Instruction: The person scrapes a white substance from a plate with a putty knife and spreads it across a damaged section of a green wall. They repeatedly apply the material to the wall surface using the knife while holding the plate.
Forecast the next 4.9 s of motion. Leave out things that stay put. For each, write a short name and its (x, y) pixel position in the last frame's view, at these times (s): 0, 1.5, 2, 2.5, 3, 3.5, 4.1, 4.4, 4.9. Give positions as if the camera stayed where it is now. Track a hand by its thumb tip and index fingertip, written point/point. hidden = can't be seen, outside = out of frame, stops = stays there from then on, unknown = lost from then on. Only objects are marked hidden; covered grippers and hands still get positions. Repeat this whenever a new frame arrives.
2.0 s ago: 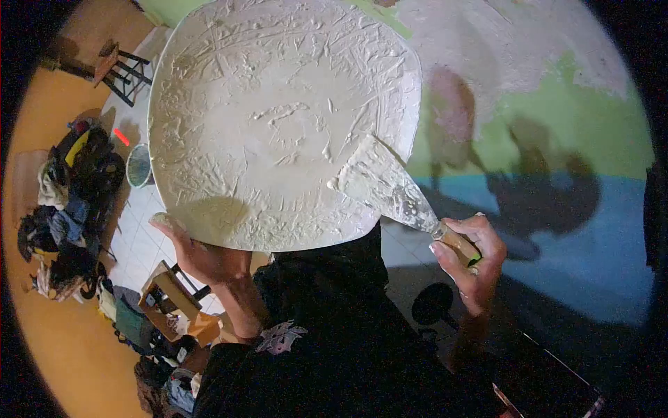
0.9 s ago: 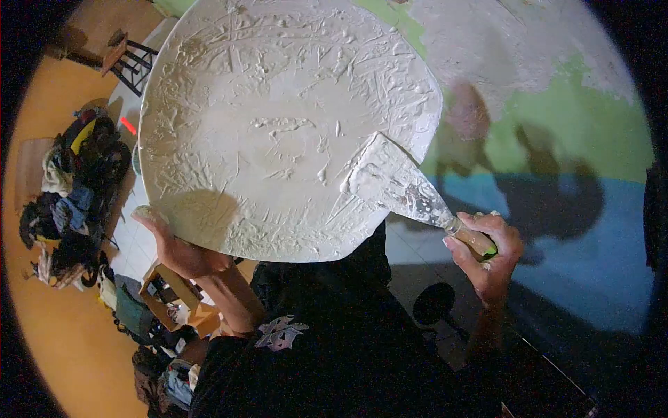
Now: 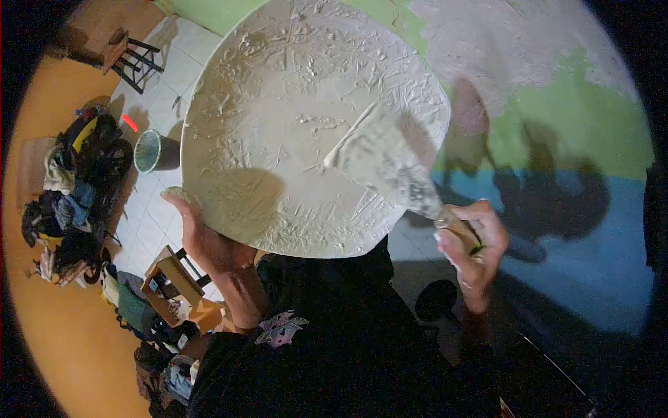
white square plate: (311, 131) (309, 116) (294, 124) (298, 126) (294, 163) (299, 156) (298, 169) (308, 181) (300, 164)
putty knife with green-tipped handle: (412, 188) (450, 204) (397, 204) (496, 171) (438, 191) (463, 193) (410, 186) (423, 125) (349, 146)
left hand: (166, 203)/(196, 162) (166, 198)/(200, 156) (160, 195)/(198, 159) (159, 193)/(191, 163) (157, 187)/(194, 170) (159, 181)/(192, 159) (171, 154)/(216, 146) (166, 148)/(228, 140) (176, 177)/(240, 146)
right hand: (437, 235)/(449, 219) (472, 252)/(491, 233) (422, 253)/(439, 232) (520, 216)/(535, 192) (466, 223)/(477, 200) (494, 229)/(505, 204) (458, 215)/(460, 185) (480, 157)/(483, 125) (402, 180)/(411, 157)

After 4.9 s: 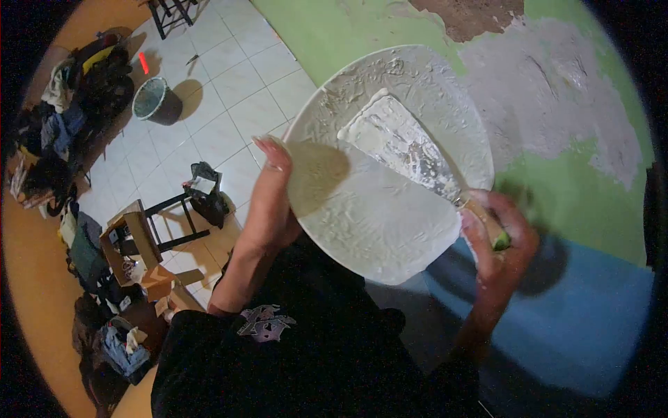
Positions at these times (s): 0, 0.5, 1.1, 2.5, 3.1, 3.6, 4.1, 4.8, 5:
white square plate: (388, 172) (390, 173) (359, 164) (305, 147) stops
putty knife with green-tipped handle: (428, 172) (413, 172) (446, 186) (467, 130) (466, 130) (464, 130) (484, 130) (508, 158) (489, 146)
left hand: (262, 132)/(313, 128) (269, 154)/(319, 139) (248, 138)/(288, 142) (260, 117)/(276, 121) (259, 119)/(267, 120) (260, 120)/(277, 125) (250, 125)/(270, 126) (236, 132)/(257, 132) (244, 128)/(265, 128)
right hand: (466, 215)/(473, 199) (440, 218)/(456, 204) (457, 234)/(470, 213) (464, 139)/(461, 148) (463, 141)/(459, 151) (461, 144)/(465, 148) (483, 147)/(489, 150) (508, 171)/(511, 173) (486, 154)/(490, 154)

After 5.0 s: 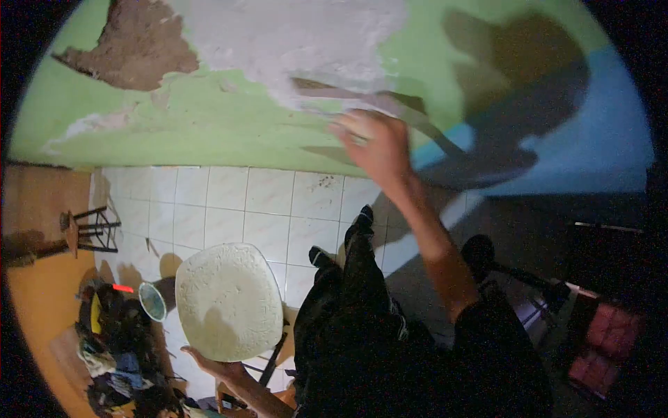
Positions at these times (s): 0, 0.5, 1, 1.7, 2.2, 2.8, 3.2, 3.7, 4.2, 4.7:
white square plate: (229, 303) (232, 301) (228, 305) (232, 304) (225, 302) (237, 294) (242, 293) (235, 297) (233, 296) (241, 293)
putty knife with green-tipped handle: (329, 117) (368, 131) (382, 125) (338, 125) (432, 137) (429, 140) (319, 106) (331, 142) (412, 143) (416, 124)
left hand: (182, 349)/(194, 323) (180, 348)/(193, 321) (179, 351)/(190, 323) (181, 351)/(192, 322) (173, 354)/(185, 325) (177, 335)/(193, 309) (178, 336)/(196, 310) (176, 339)/(191, 312) (177, 342)/(192, 314) (179, 336)/(197, 308)
right hand: (337, 129)/(343, 120) (381, 146)/(388, 139) (396, 141)/(403, 131) (353, 143)/(359, 132) (447, 161)/(455, 153) (439, 158)/(448, 148) (331, 124)/(336, 116) (347, 160)/(352, 148) (418, 166)/(425, 157) (432, 141)/(434, 132)

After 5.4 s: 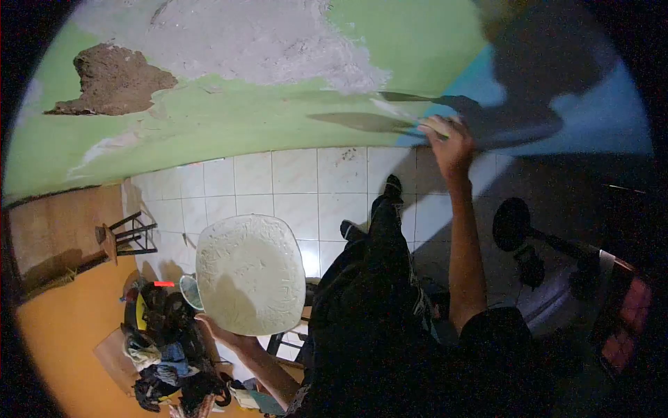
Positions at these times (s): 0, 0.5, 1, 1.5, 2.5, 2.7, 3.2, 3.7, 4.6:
white square plate: (250, 275) (241, 291) (227, 307) (221, 309) (221, 307) (222, 307) (212, 310) (210, 308) (186, 284)
putty knife with green-tipped handle: (409, 118) (373, 106) (363, 94) (351, 75) (150, 55) (235, 3) (243, 1) (238, 7) (211, 16)
left hand: (197, 317)/(211, 291) (197, 340)/(208, 313) (194, 360)/(202, 332) (192, 359)/(200, 332) (193, 354)/(199, 328) (195, 352)/(201, 326) (183, 356)/(190, 328) (179, 357)/(186, 329) (152, 337)/(158, 307)
right hand: (425, 125)/(434, 115) (389, 110)/(393, 99) (378, 103)/(385, 87) (373, 80)/(377, 57) (176, 51)/(180, 27) (284, 13)/outside (279, 8)/outside (273, 14)/outside (252, 24)/outside

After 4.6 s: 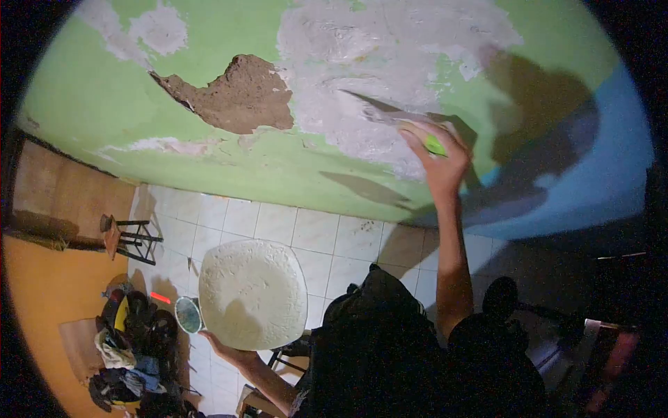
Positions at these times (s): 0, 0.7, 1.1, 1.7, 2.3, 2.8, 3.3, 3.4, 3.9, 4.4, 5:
white square plate: (253, 295) (262, 250) (251, 241) (249, 248) (252, 251) (262, 240) (268, 244) (267, 250) stops
putty knife with green-tipped handle: (390, 119) (409, 132) (423, 132) (411, 132) (440, 132) (435, 120) (442, 113) (447, 114) (464, 104) (460, 105) (469, 108)
left hand: (200, 334)/(210, 309) (207, 284)/(220, 264) (193, 272)/(210, 254) (193, 282)/(209, 263) (196, 283)/(210, 266) (200, 271)/(217, 254) (206, 275)/(221, 259) (207, 282)/(224, 264) (208, 288)/(220, 269) (209, 289)/(222, 270) (210, 287)/(226, 267)
right hand: (413, 139)/(421, 127) (426, 151)/(438, 136) (440, 153)/(451, 141) (438, 152)/(448, 138) (463, 154)/(474, 144) (457, 142)/(466, 130) (465, 132)/(480, 118) (469, 134)/(486, 122) (491, 123)/(503, 115) (489, 119)/(504, 111) (498, 121)/(521, 109)

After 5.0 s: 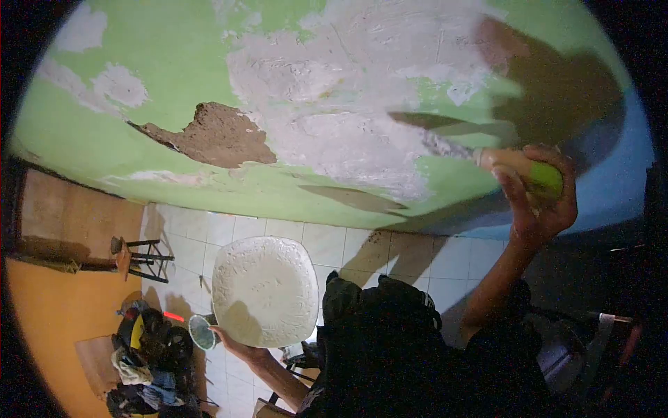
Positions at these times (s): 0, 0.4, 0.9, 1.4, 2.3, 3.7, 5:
white square plate: (265, 292) (266, 289) (276, 292) (280, 297) (277, 297) stops
putty knife with green-tipped handle: (461, 153) (479, 262) (519, 262) (452, 197) (412, 130) (349, 150) (304, 140)
left hand: (211, 328)/(225, 306) (207, 327)/(222, 303) (215, 330)/(232, 304) (223, 333)/(235, 308) (225, 333)/(237, 313) (230, 335)/(241, 315) (234, 334)/(247, 314)
right hand: (499, 169)/(529, 152) (466, 191)/(499, 155) (482, 181)/(515, 153) (464, 185)/(495, 152) (433, 117)/(463, 84) (371, 126)/(378, 88) (303, 114)/(278, 84)

